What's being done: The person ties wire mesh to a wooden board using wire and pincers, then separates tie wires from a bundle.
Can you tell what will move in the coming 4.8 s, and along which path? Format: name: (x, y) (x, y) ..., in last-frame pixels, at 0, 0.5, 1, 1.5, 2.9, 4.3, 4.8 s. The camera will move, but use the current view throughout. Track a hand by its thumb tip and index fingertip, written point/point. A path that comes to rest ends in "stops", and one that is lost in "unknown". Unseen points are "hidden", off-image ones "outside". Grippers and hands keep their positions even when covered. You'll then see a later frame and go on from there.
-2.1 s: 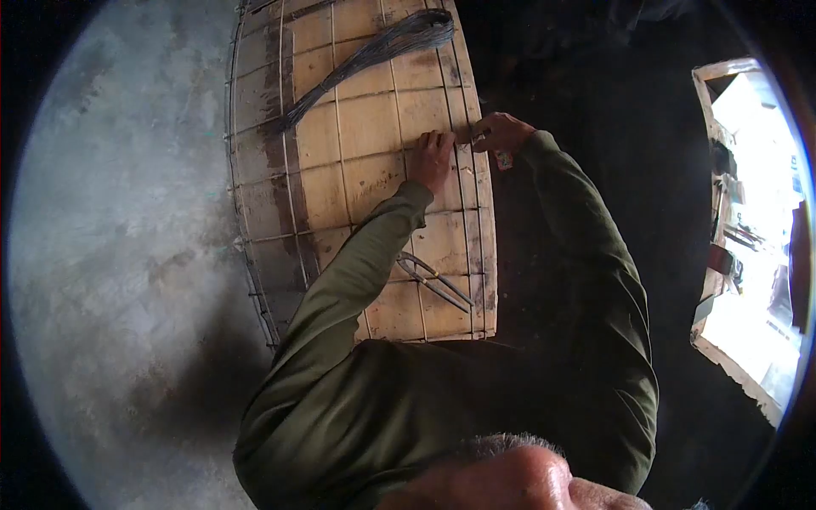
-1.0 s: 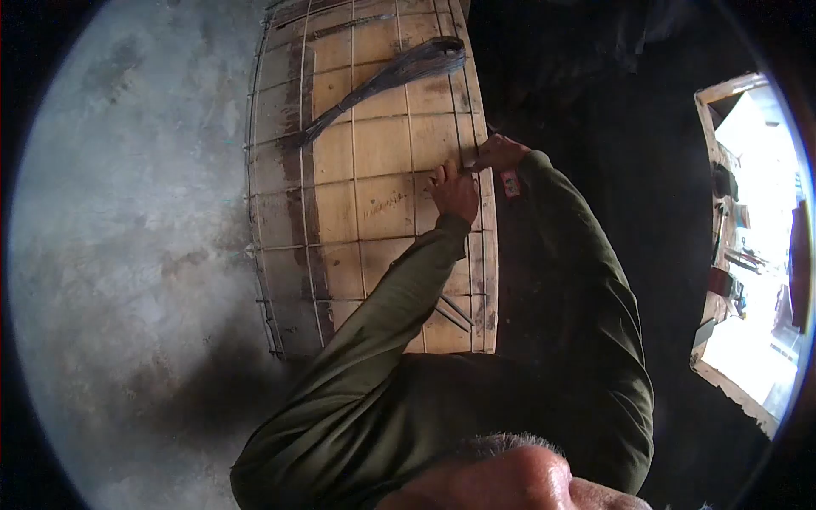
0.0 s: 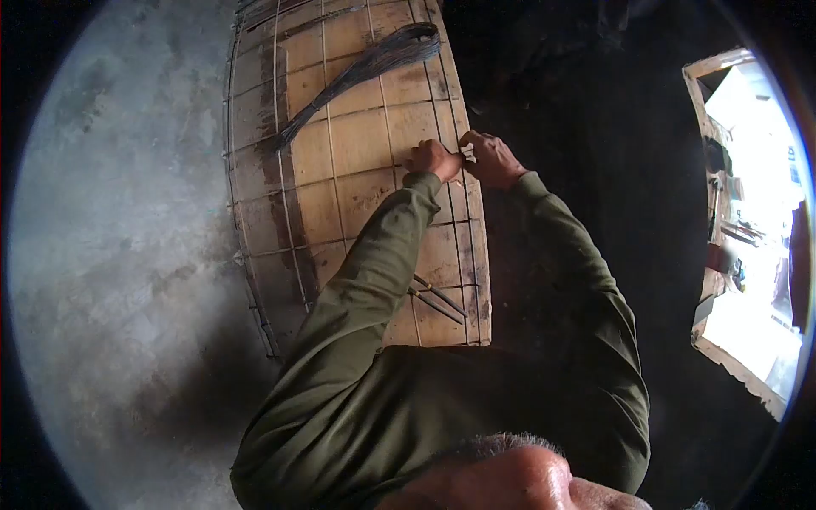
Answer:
left hand: (458, 160)/(441, 155) (452, 154)/(439, 154) (447, 150)/(437, 153) (443, 149)/(437, 155) (462, 166)/(465, 152) stops
right hand: (462, 164)/(465, 146) (458, 165)/(463, 150) (458, 163)/(461, 156) (458, 162)/(459, 158) (473, 161)/(476, 156) (465, 144)/(482, 158) (476, 176)/(485, 179)

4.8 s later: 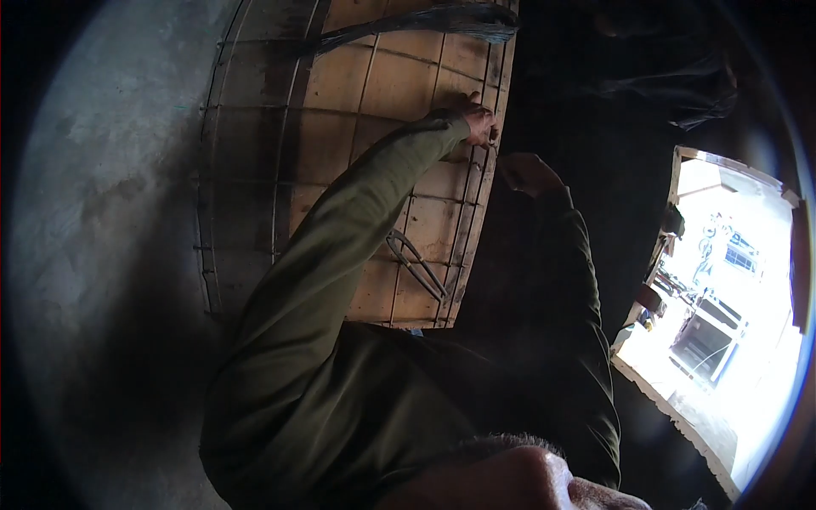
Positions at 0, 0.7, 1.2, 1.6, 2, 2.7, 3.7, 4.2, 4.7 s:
metal pincers: (416, 264) (402, 248) (474, 223) (535, 147) (526, 140) (521, 148) hidden hidden hidden
left hand: (483, 147)/(489, 137) (486, 152)/(494, 133) (483, 148)/(494, 130) (479, 152)/(495, 132) (478, 151)/(493, 128) (480, 147)/(496, 128) (530, 156)/(533, 148) (532, 157)/(531, 150) (531, 169)/(542, 156)
right hand: (502, 169)/(507, 174) (413, 271)/(417, 238) (477, 251)/(470, 238) (558, 166)/(535, 142) (540, 146)/(520, 128) (534, 160)/(524, 150) (538, 166)/(544, 146) (542, 172)/(541, 165) (545, 171)/(555, 150)

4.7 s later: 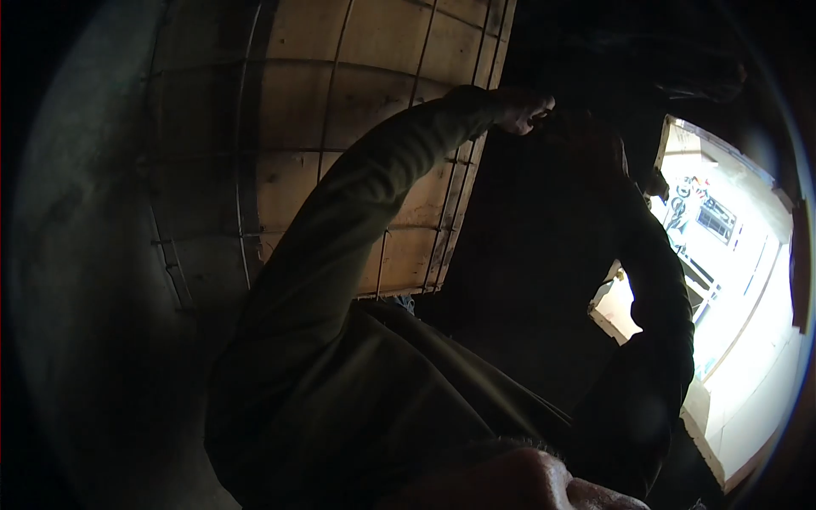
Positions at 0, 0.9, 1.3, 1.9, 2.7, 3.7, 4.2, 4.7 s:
metal pincers: hidden hidden hidden hidden hidden (544, 122) (549, 112) (553, 138)
right hand: (554, 136)/(566, 115) (558, 134)/(573, 119) (559, 138)/(561, 127) (560, 142)/(564, 124) (559, 138)/(561, 127) (562, 144)/(569, 135) (591, 177)/(613, 127) (552, 236)/(575, 228)

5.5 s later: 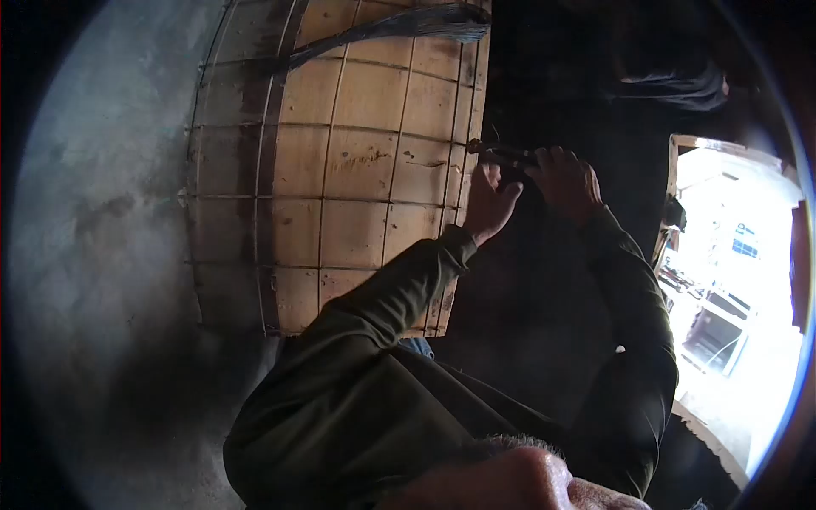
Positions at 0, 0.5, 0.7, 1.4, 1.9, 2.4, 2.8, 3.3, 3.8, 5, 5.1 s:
metal pincers: (509, 156) (504, 155) (501, 153) (501, 151) (508, 166) (482, 207) (506, 396) (508, 464) (387, 440) (466, 424) (466, 424)
left hand: (517, 187)/(503, 160) (484, 127)/(498, 134) (482, 130)/(495, 141) (476, 128)/(490, 134) (493, 145)/(499, 148) (485, 181)/(482, 185) (464, 286)/(470, 258) (454, 358)/(449, 350) (352, 346)/(353, 338) (307, 309)/(315, 301) (322, 309)/(328, 304)
right hand: (533, 171)/(542, 158) (532, 174)/(533, 190) (525, 174)/(538, 160) (526, 182)/(536, 162) (523, 202)/(526, 184) (497, 246)/(529, 219) (474, 335)/(493, 302) (458, 379)/(464, 371) (389, 361)/(395, 349) (445, 313)/(454, 298) (461, 315)/(477, 304)

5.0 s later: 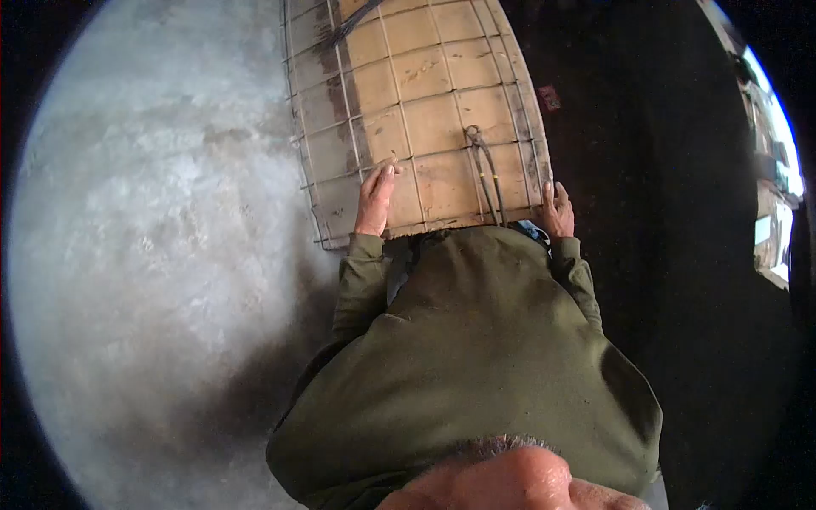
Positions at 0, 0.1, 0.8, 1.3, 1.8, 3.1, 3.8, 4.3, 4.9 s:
short piece of thin tie wire: hidden hidden hidden (466, 184) (467, 183) (473, 146) (468, 143) (476, 138) (462, 136)
left hand: (388, 167)/(398, 166) (398, 161)/(408, 164) (465, 170)/(463, 182) (463, 187)/(453, 188) (462, 183)/(462, 192) (457, 143)/(460, 144) (444, 129)/(449, 133) (455, 134)/(457, 137) (443, 131)/(445, 135)
right hand: (545, 187)/(557, 182) (560, 184)/(579, 180) (475, 177)/(473, 167) (479, 188)/(481, 183) (483, 185)/(488, 165) (485, 164)/(484, 158) (489, 157)/(489, 147) (497, 133)/(495, 135) (475, 152)/(481, 132)

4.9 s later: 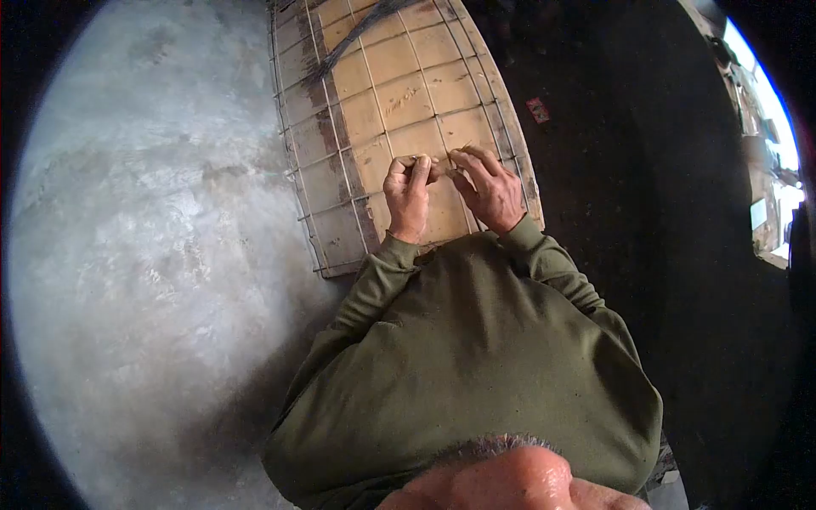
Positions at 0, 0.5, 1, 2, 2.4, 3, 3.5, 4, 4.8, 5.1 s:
looped bundle of dark tie wires: (363, 25) (363, 25) (363, 25) (363, 25) (363, 25) (363, 25) (363, 25) (363, 25) outside outside
left hand: (422, 159)/(424, 162) (404, 158)/(407, 159) (372, 179)/(377, 183) (373, 174)/(376, 176) (418, 159)/(420, 164) (457, 139)/(458, 140) (417, 169)/(415, 172) (378, 47)/(358, 34) (361, 13)/(349, 8) (360, 61)/(352, 51)
right hand: (453, 177)/(458, 156) (458, 190)/(475, 151) (553, 196)/(543, 197) (608, 164)/(609, 151) (530, 150)/(539, 135) (476, 143)/(475, 140) (742, 119)/(744, 115) (572, 90)/(580, 85) (498, 7)/(508, 5) outside/(489, 0)

